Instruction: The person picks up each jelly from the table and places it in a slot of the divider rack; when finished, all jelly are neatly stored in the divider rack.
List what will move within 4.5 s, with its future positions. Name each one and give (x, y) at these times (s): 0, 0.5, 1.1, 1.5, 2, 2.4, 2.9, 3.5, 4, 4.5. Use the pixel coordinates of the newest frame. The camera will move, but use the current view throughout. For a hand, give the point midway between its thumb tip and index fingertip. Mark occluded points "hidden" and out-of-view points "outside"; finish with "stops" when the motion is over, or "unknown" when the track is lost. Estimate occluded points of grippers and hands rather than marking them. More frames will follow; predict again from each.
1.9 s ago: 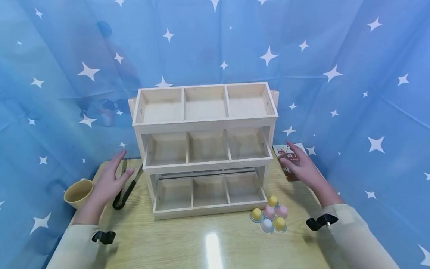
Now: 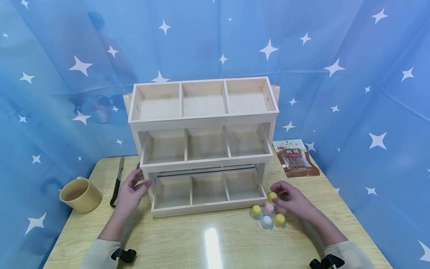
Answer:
yellow jelly cup: (272, 197) (273, 196) (275, 190) (252, 193) (211, 193) (186, 196) (167, 195) (165, 198) stops
right hand: (277, 195) (278, 194) (280, 188) (258, 193) (216, 193) (191, 196) (170, 195) (168, 199) (168, 197) (194, 197)

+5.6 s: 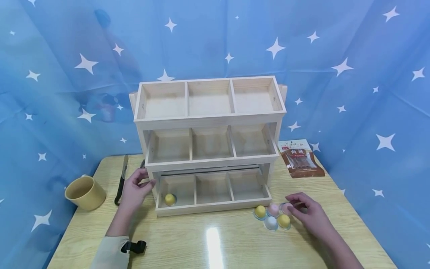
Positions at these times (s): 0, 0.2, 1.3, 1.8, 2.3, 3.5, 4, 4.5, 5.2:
pink jelly cup: (286, 208) (287, 207) (268, 193) (221, 190) (186, 194) (181, 196) stops
right hand: (292, 203) (290, 204) (271, 192) (223, 192) (189, 194) (184, 196) (192, 195) (236, 197) (283, 206)

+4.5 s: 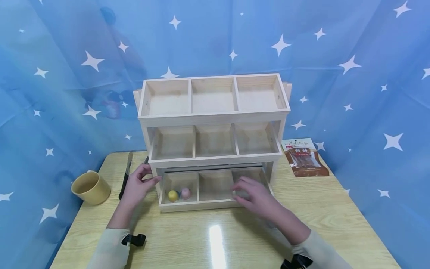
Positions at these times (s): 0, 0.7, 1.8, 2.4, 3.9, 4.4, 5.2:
yellow jelly cup: (286, 220) (286, 220) (287, 219) (290, 216) (213, 190) (207, 190) (206, 192)
right hand: (238, 195) (285, 205) (289, 219) (292, 216) (218, 190) (210, 190) (210, 191)

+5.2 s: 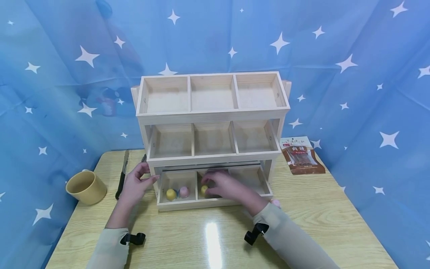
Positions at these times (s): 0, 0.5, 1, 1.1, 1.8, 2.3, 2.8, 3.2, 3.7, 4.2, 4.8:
pink jelly cup: (276, 203) (276, 203) (276, 203) (276, 203) (276, 203) (274, 205) (275, 204) (279, 203) (282, 195) (272, 189) (241, 185)
right hand: (208, 189) (218, 186) (242, 190) (249, 190) (280, 195) (280, 201) (279, 204) (283, 204) (286, 197) (276, 190) (245, 188)

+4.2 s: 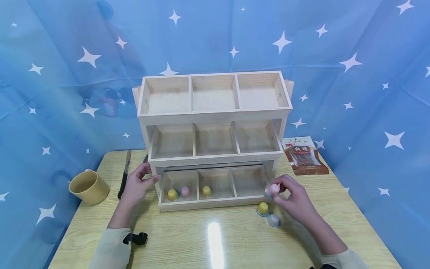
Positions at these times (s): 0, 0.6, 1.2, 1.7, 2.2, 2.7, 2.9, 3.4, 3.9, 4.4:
pink jelly cup: (273, 190) (243, 186) (224, 186) (219, 190) stops
right hand: (278, 191) (247, 188) (229, 187) (225, 190) (223, 190) (226, 188) (234, 187) (253, 194) (267, 205) (273, 214)

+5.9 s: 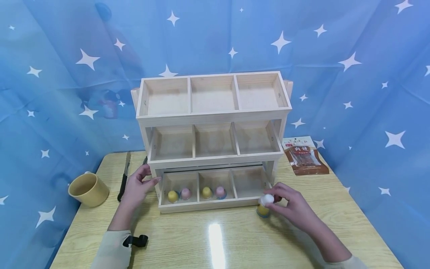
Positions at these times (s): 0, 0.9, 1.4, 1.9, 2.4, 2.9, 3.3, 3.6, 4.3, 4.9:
white jelly cup: (267, 200) (246, 186) (244, 186) stops
right hand: (270, 201) (248, 187) (246, 187) (245, 188) (246, 187) (257, 192) (266, 203) (267, 208) (265, 216) (262, 222)

